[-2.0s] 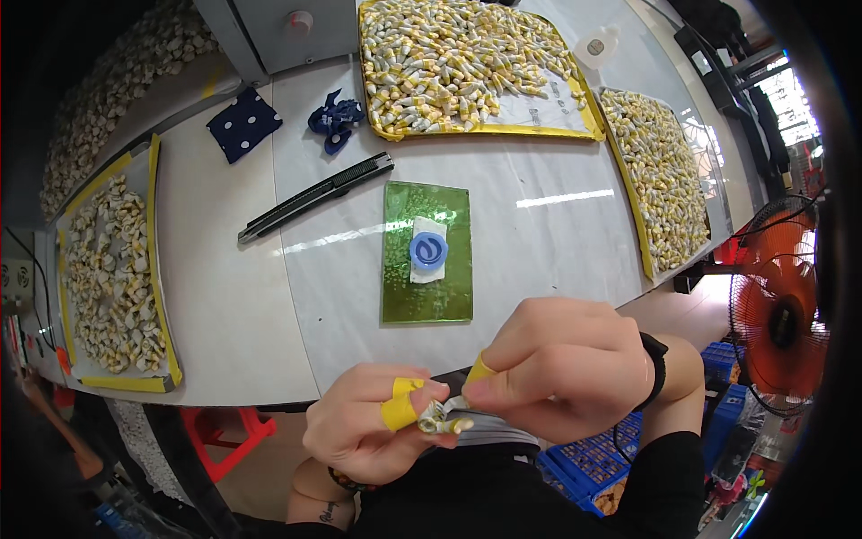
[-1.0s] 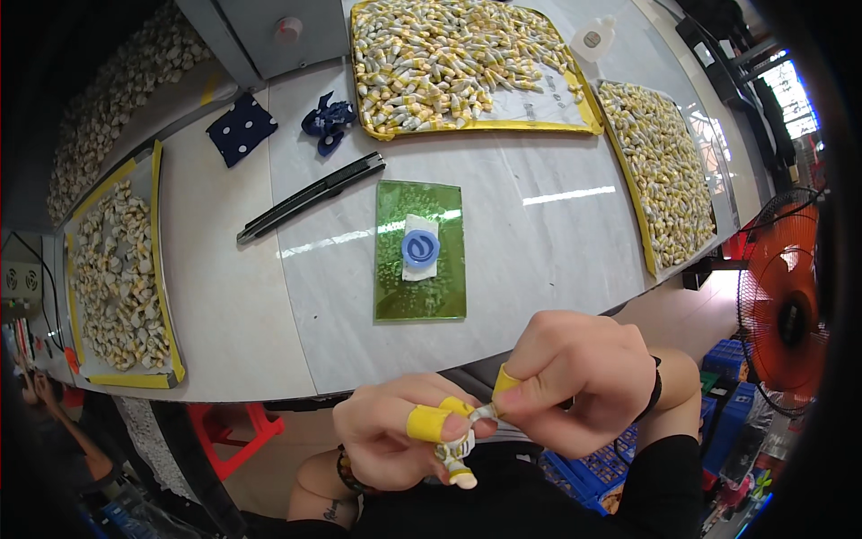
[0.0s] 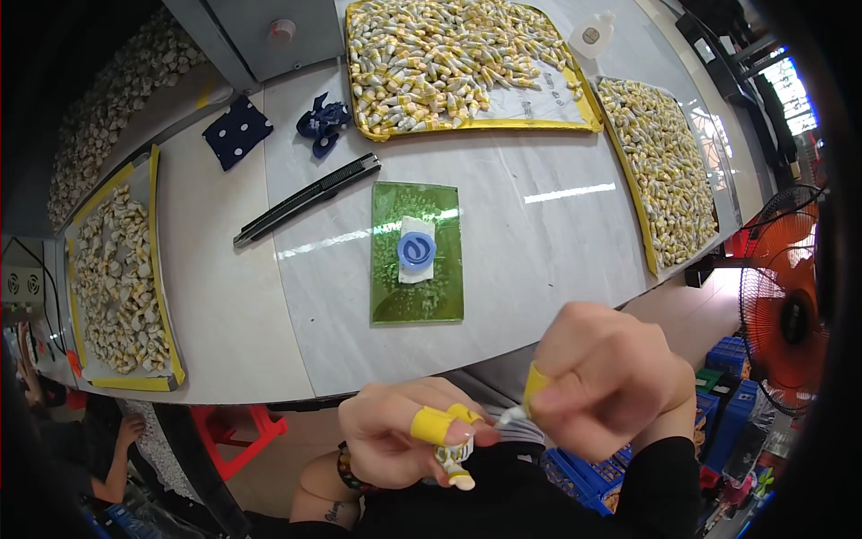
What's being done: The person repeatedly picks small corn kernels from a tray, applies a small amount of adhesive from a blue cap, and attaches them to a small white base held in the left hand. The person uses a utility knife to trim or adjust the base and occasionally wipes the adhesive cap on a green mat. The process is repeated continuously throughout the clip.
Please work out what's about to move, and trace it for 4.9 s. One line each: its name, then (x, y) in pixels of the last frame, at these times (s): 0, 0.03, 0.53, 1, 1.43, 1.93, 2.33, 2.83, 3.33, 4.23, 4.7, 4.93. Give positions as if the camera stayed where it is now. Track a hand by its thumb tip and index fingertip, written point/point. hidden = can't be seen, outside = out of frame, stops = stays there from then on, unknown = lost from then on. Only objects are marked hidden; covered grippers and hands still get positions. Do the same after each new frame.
white and yellow figurine body: (455, 457) (457, 455) (471, 454) (485, 456) (487, 462) (480, 449) (463, 439) (475, 443) (97, 344) hidden hidden hidden
small kernel-shaped white and yellow piece: (512, 415) (516, 421) (491, 441) (495, 445) (496, 448) (498, 447) (471, 447) (486, 452) hidden hidden hidden hidden
white and yellow figurine body: hidden hidden hidden hidden hidden hidden hidden hidden hidden (504, 424) (523, 419) (507, 427)
left hand: (456, 477)/(460, 429) (457, 476)/(459, 429) (492, 470)/(471, 434) (493, 460)/(485, 429) (492, 459)/(484, 434) (489, 447)/(482, 408) (479, 457)/(451, 414) (488, 464)/(468, 424) (98, 355)/(84, 336) (475, 446)/(476, 456) (483, 456)/(432, 449) (492, 473)/(425, 458)
right hand: (529, 401)/(533, 397) (528, 407)/(533, 404) (492, 438)/(510, 440) (498, 447)/(511, 442) (495, 439)/(522, 443) (493, 447)/(511, 450) (497, 434)/(505, 425) (499, 437)/(502, 449) (578, 393)/(576, 378) (496, 453)/(509, 407) (539, 415)/(503, 393) (527, 417)/(486, 402)

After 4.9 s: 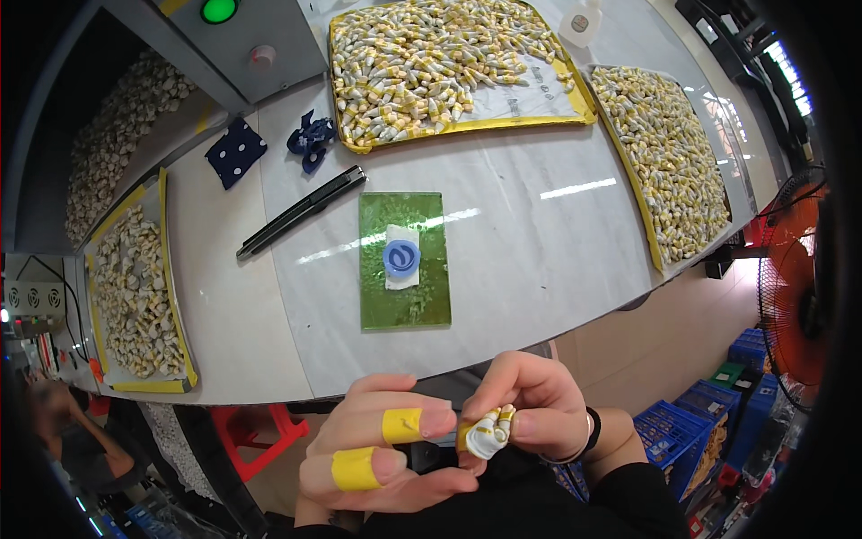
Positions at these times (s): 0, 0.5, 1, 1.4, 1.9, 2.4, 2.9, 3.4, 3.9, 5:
white and yellow figurine body: (489, 433) (463, 441) (348, 450) (305, 437) (325, 441) (368, 446) (438, 421) (460, 423) (466, 427) (472, 433)
black utility knife: (302, 212) (302, 212) (302, 212) (302, 212) (297, 210) (560, 350) (541, 384) (504, 434) (496, 436) (496, 444)
left hand: (475, 477)/(389, 458) (494, 470)/(468, 411) (330, 506)/(362, 426) (281, 464)/(318, 408) (289, 472)/(353, 409) (350, 484)/(381, 409) (407, 436)/(449, 386) (463, 465)/(461, 391) (475, 463)/(456, 404) (480, 466)/(464, 406)
right hand: (510, 424)/(468, 407) (483, 429)/(447, 414) (499, 211)/(473, 153) (312, 40)/(317, 30) (326, 198)/(308, 177) (540, 377)/(540, 344) (536, 387)/(514, 360) (490, 427)/(510, 410) (484, 431)/(502, 418) (486, 440)/(507, 426)

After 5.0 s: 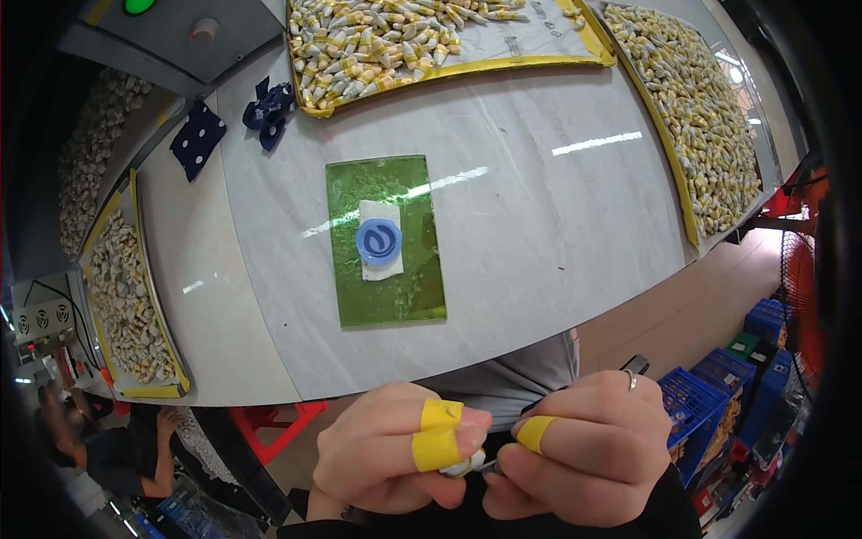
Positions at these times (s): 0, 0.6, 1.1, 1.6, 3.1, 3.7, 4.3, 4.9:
left hand: (471, 502)/(458, 428) (467, 510)/(460, 434) (464, 511)/(462, 437) (465, 516)/(466, 440) (483, 509)/(475, 449) (476, 513)/(473, 454) (478, 510)/(465, 453) (476, 513)/(478, 457)

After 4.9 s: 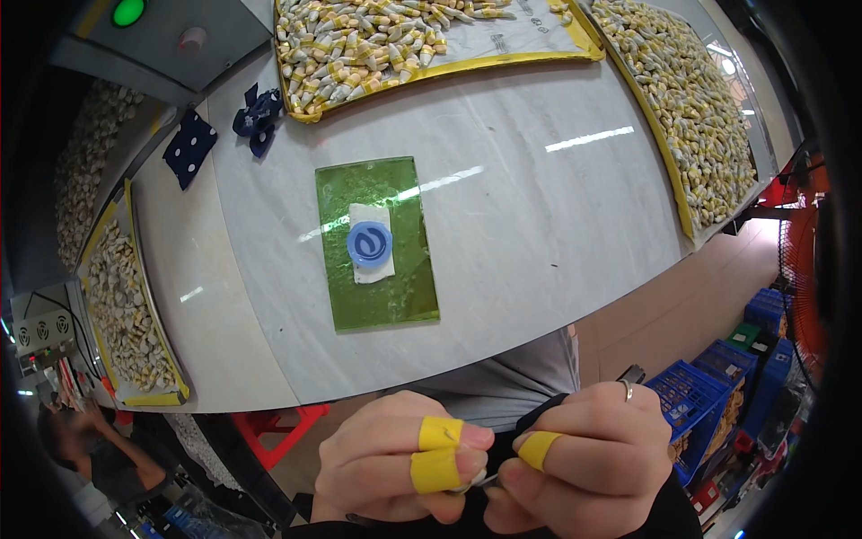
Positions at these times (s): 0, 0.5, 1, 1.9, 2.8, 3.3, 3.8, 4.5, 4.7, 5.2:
white and yellow figurine body: (473, 478) (472, 489) (472, 489) (230, 401) hidden hidden hidden hidden hidden hidden
black utility knife: (496, 478) (487, 494) (492, 491) hidden (548, 415) (513, 456) (516, 457) (518, 456) (526, 454) (518, 449)
left hand: (475, 517)/(475, 460) (475, 521)/(475, 465) (473, 523)/(473, 466) (211, 427)/(205, 374) (426, 514)/(448, 433) outside outside outside outside outside
right hand: (491, 473)/(516, 465) (494, 472)/(520, 468) (486, 448)/(512, 442) (609, 412)/(627, 372) (528, 430)/(546, 402) (484, 468)/(523, 465) (484, 472)/(527, 460) (484, 472)/(528, 459) (501, 464)/(538, 458) (505, 450)/(537, 438)

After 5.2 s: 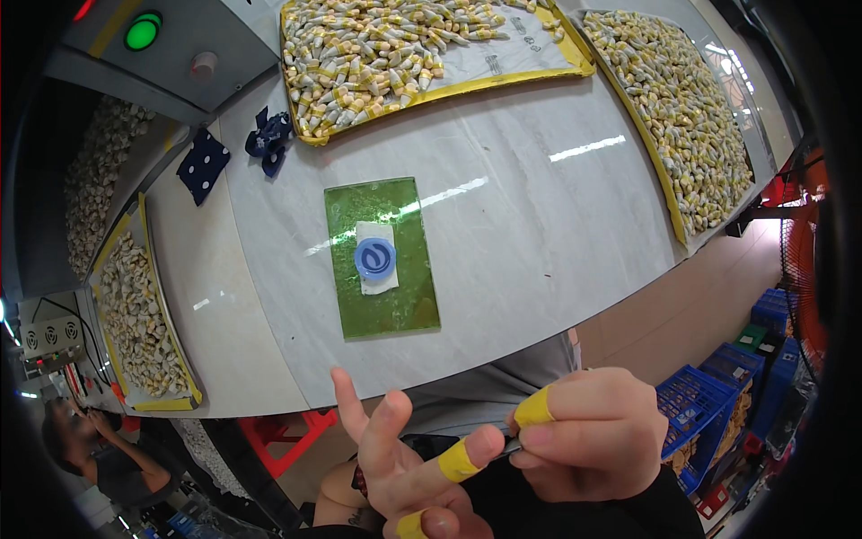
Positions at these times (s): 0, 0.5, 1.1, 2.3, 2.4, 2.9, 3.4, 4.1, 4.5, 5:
black utility knife: (513, 443) (507, 450) (506, 446) (528, 455) (516, 453) stops
left hand: outside/(451, 528) outside/(421, 519) outside/(412, 516) outside/(418, 518) outside/(427, 525) outside outside/(421, 534) outside/(413, 537) outside/(396, 531) outside/(399, 523)
right hand: (502, 446)/(530, 432) (493, 448)/(519, 435) (494, 451)/(520, 442) (490, 472)/(525, 465) (488, 472)/(522, 465) (476, 474)/(510, 466) (480, 474)/(513, 466) stops

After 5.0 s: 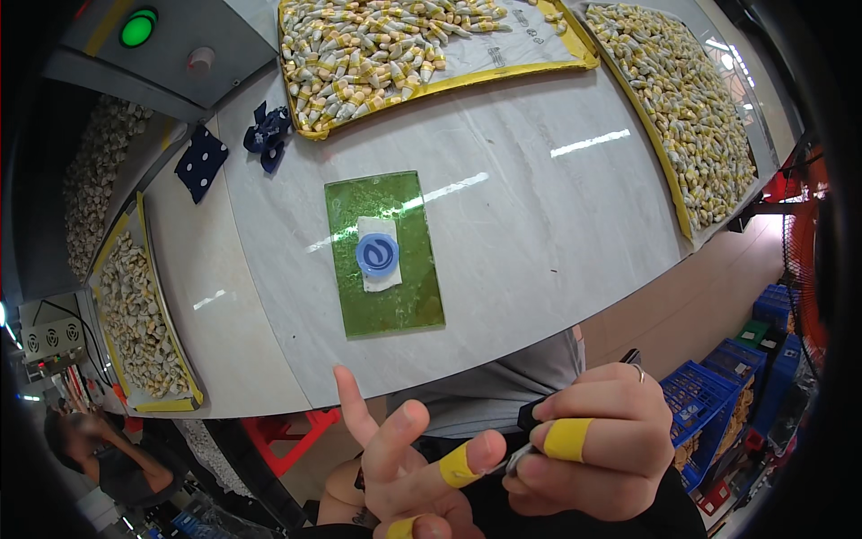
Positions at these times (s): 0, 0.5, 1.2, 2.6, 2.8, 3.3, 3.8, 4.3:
black utility knife: (519, 457) (544, 463) (515, 454) (511, 458) (511, 458) (515, 454) (509, 452) (506, 456)
left hand: outside/(404, 528) outside/(445, 494) outside/(406, 522) outside/(429, 504) outside/(404, 513) outside/(399, 517) outside/(417, 512) (459, 534)/(413, 497)

